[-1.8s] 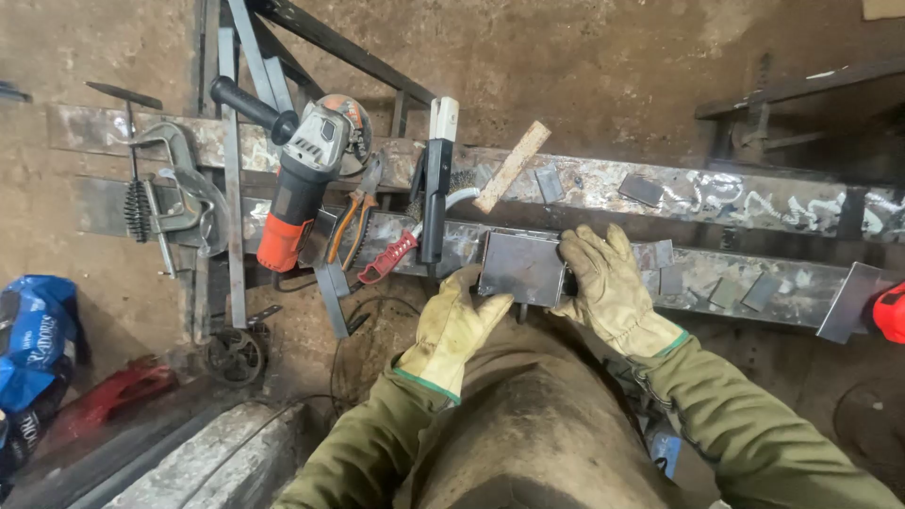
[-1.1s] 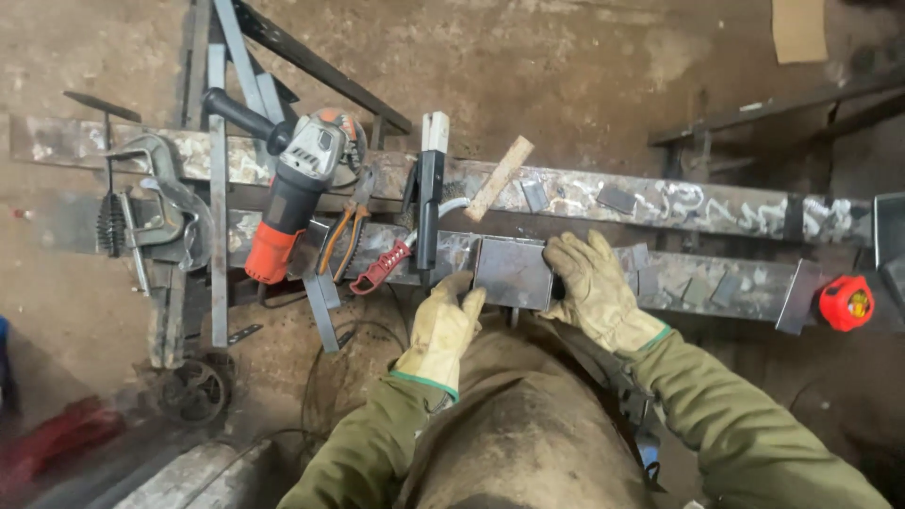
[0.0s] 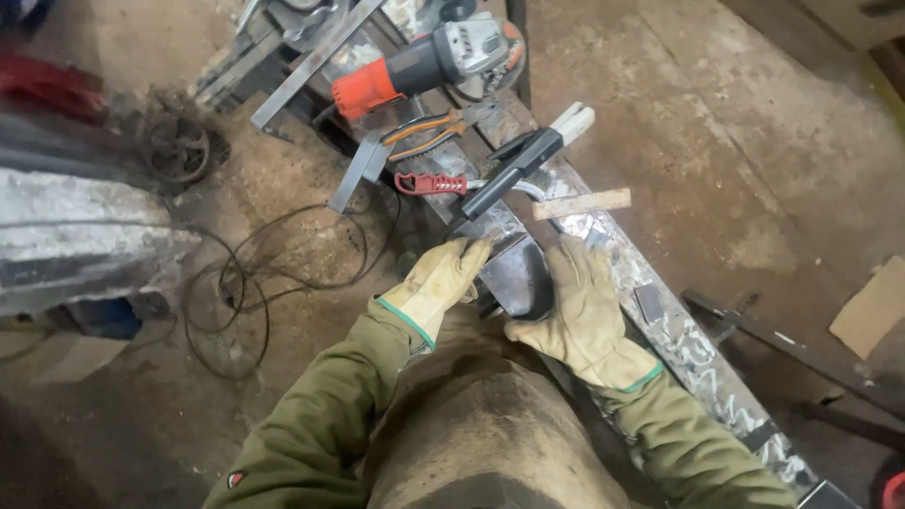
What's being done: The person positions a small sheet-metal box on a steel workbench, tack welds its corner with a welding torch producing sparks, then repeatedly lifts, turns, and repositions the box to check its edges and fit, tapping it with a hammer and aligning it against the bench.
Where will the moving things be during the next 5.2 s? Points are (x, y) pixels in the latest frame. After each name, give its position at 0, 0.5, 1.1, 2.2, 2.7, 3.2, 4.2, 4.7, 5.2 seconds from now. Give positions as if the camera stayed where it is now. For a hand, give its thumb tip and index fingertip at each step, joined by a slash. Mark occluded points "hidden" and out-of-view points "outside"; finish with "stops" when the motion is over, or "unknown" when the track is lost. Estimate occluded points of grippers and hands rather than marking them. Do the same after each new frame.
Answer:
small sheet-metal box: (518, 277) (515, 277) (514, 279) (509, 284) (510, 284) (536, 274) (538, 271) (548, 267) (547, 270)
left hand: (486, 246)/(486, 252) (478, 247)/(480, 245) (476, 243)/(481, 241) (474, 299)/(460, 280) (525, 378)/(517, 365) (580, 361)/(584, 325) (584, 361)/(572, 327) (597, 353)/(586, 313) (590, 353)/(580, 316)
right hand: (506, 331)/(557, 244) (518, 312)/(494, 214) (524, 308)/(482, 235) (528, 303)/(483, 246) (534, 304)/(484, 249) (512, 318)/(472, 249) (514, 309)/(487, 242) (512, 305)/(491, 241) (516, 304)/(497, 241)

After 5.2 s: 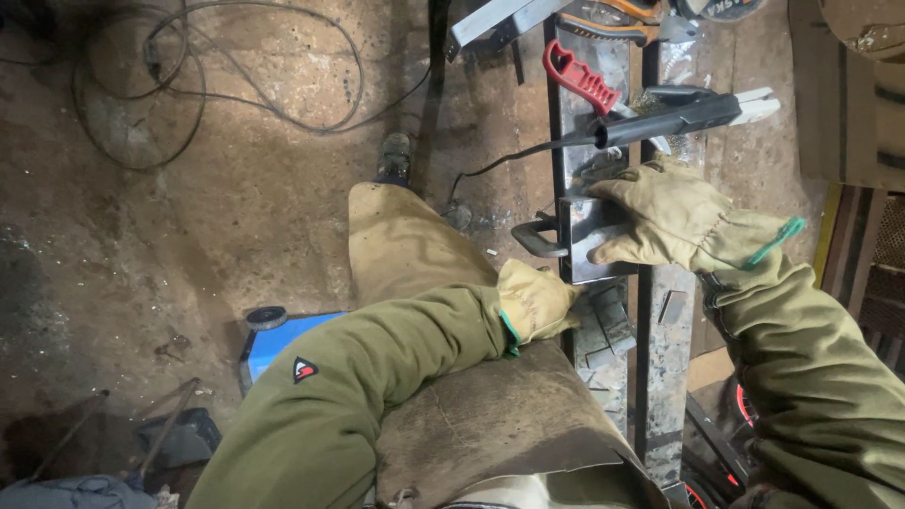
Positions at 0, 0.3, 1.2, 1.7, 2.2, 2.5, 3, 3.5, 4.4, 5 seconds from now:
small sheet-metal box: (600, 239) (601, 240) (603, 240) (601, 239) (597, 240) (596, 238) (597, 240) (597, 242) (598, 243) (601, 267)
left hand: (574, 325)/(575, 288) (571, 322)/(561, 299) (574, 322)/(565, 296) (573, 320)/(560, 298) (569, 318)/(556, 298) (567, 316)/(557, 297) (568, 315)/(556, 299) (569, 315)/(556, 299) (564, 307)/(556, 290) (636, 168)/(631, 163)
right hand: (591, 264)/(584, 188) (592, 264)/(586, 188) (603, 284)/(580, 195) (623, 273)/(593, 184) (626, 277)/(594, 181) (627, 295)/(601, 176) (625, 276)/(602, 180) (620, 279)/(604, 186) (620, 272)/(604, 191) (618, 267)/(609, 190)

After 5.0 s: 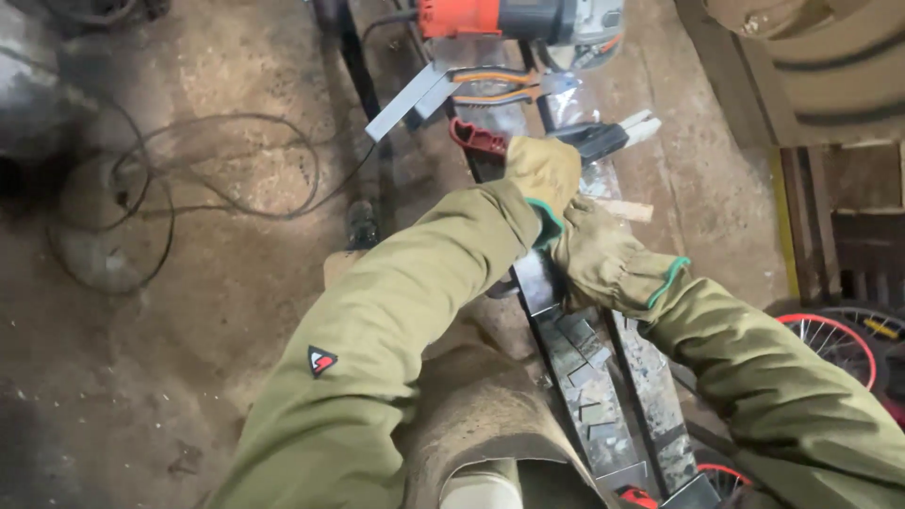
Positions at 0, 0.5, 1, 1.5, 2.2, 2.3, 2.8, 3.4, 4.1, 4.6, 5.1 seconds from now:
small sheet-metal box: (542, 280) (543, 262) (548, 262) (547, 264) (547, 265) (546, 265) (545, 265) (542, 264) (533, 260) stops
black welding electrode holder with white tip: (594, 143) (588, 153) (437, 263) (495, 296) (496, 295) (495, 294) (489, 290) (487, 289) (484, 298) (476, 291) (471, 291)
left hand: (558, 187)/(553, 184) (531, 223)/(501, 210) (431, 324)/(423, 276) (462, 322)/(459, 284) (467, 318)/(457, 279) (466, 317)/(458, 278) (459, 313)/(449, 275) (457, 313)/(445, 275) (456, 316)/(444, 277) (448, 312)/(434, 275) (445, 310)/(432, 275)
right hand: (559, 277)/(531, 211) (561, 256)/(538, 210) (583, 293)/(541, 215) (575, 289)/(544, 214) (574, 298)/(538, 215) (573, 303)/(535, 213) (576, 300)/(537, 213) (573, 298)/(533, 215) (566, 288)/(524, 209) (561, 289)/(525, 205) (553, 300)/(522, 205)

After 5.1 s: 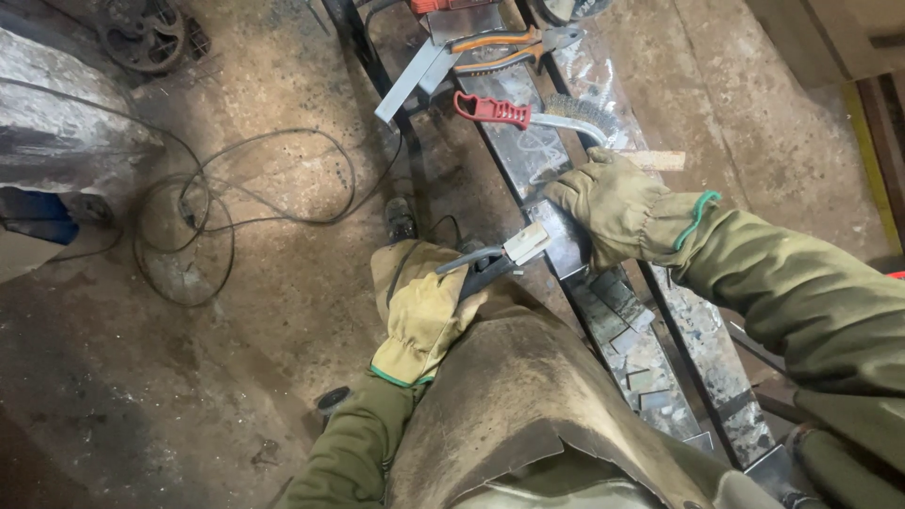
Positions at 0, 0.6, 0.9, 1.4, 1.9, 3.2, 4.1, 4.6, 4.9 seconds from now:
small sheet-metal box: (566, 238) (570, 242) (572, 244) (576, 248) (572, 253) (614, 264) (587, 288) (590, 301) (645, 308)
black welding electrode holder with white tip: (493, 270) (500, 278) (503, 282) (508, 289) (503, 286) (654, 118) (737, 130) (733, 144) (733, 144)
left hand: (481, 295)/(465, 263) (452, 364)/(460, 337) (447, 359)/(453, 321) (495, 313)/(477, 276) (489, 315)/(473, 275) (597, 180)/(571, 153) (615, 162)/(575, 142) (544, 286)/(560, 249) (569, 296)/(568, 255)
right hand: (595, 272)/(545, 182) (579, 252)/(519, 193) (583, 245)/(537, 202) (595, 250)/(544, 195) (584, 229)/(556, 198) (624, 294)/(647, 205) (609, 371)/(598, 364) (604, 367)/(621, 342) (578, 360)/(624, 328)

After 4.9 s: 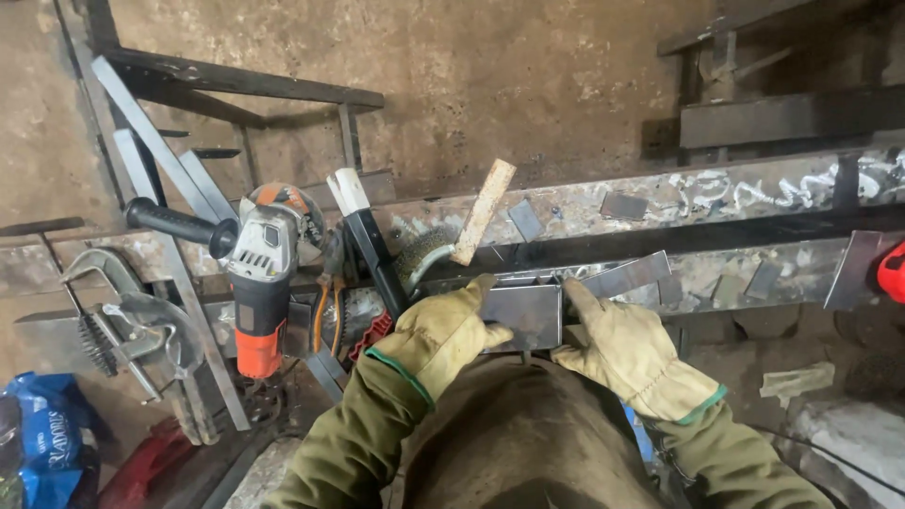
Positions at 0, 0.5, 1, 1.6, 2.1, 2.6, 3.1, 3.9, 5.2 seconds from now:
small sheet-metal box: (522, 317) (517, 320) (509, 309) (509, 309) (509, 309) (509, 309) (509, 309) (513, 308) (510, 302)
flat metal strip with chalk line: (625, 276) (625, 276) (625, 276) (589, 285) (528, 270) (526, 270) (510, 287) (497, 278) (501, 277)
left hand: (494, 334)/(472, 287) (498, 331)/(462, 292) (458, 350)/(432, 305) (449, 347)/(433, 317) (480, 277)/(481, 258) (498, 298)/(484, 240) (460, 293)/(454, 295) (477, 319)/(464, 280) (480, 312)/(457, 278)
right hand: (559, 356)/(572, 274) (553, 364)/(566, 283) (586, 361)/(618, 357) (610, 297)/(606, 259) (550, 278)/(543, 258) (574, 270)/(538, 250) (570, 295)/(547, 276) (534, 322)/(536, 264) (542, 282)/(543, 280)

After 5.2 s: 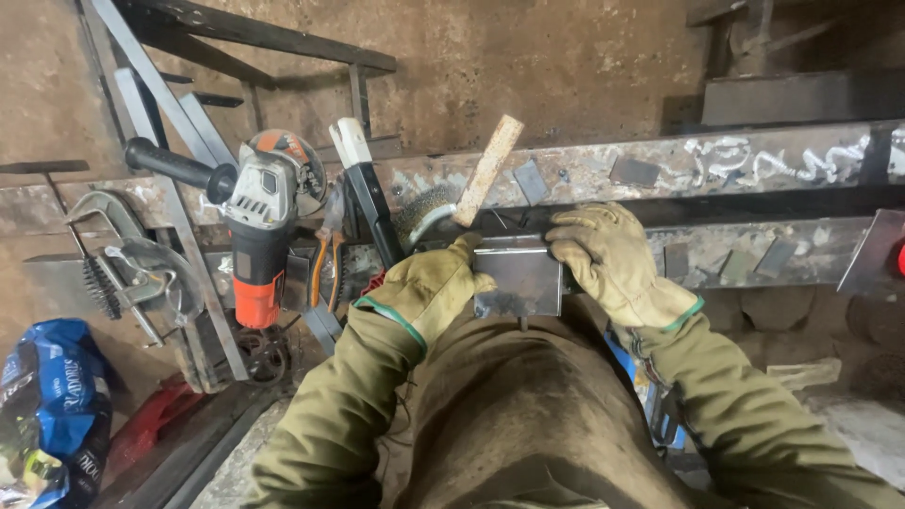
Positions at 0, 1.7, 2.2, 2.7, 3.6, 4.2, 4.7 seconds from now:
small sheet-metal box: (518, 283) (504, 285) (499, 275) (501, 274) (500, 274) (500, 283) (493, 274)
flat metal strip with chalk line: (511, 249) (527, 247) (517, 248) (538, 228) (593, 272) (581, 247) (502, 261)
left hand: (488, 286)/(465, 250) (495, 312)/(474, 301) (488, 306)/(479, 299) (489, 305)/(477, 295) (481, 300)/(468, 295) (468, 310)/(475, 300) (477, 302)/(470, 288)
right hand: (553, 257)/(554, 254) (553, 253)/(563, 260) (593, 183)/(591, 208) (564, 233)/(572, 239) (616, 296)/(611, 309) (619, 269)/(617, 262) (539, 274)/(535, 250)

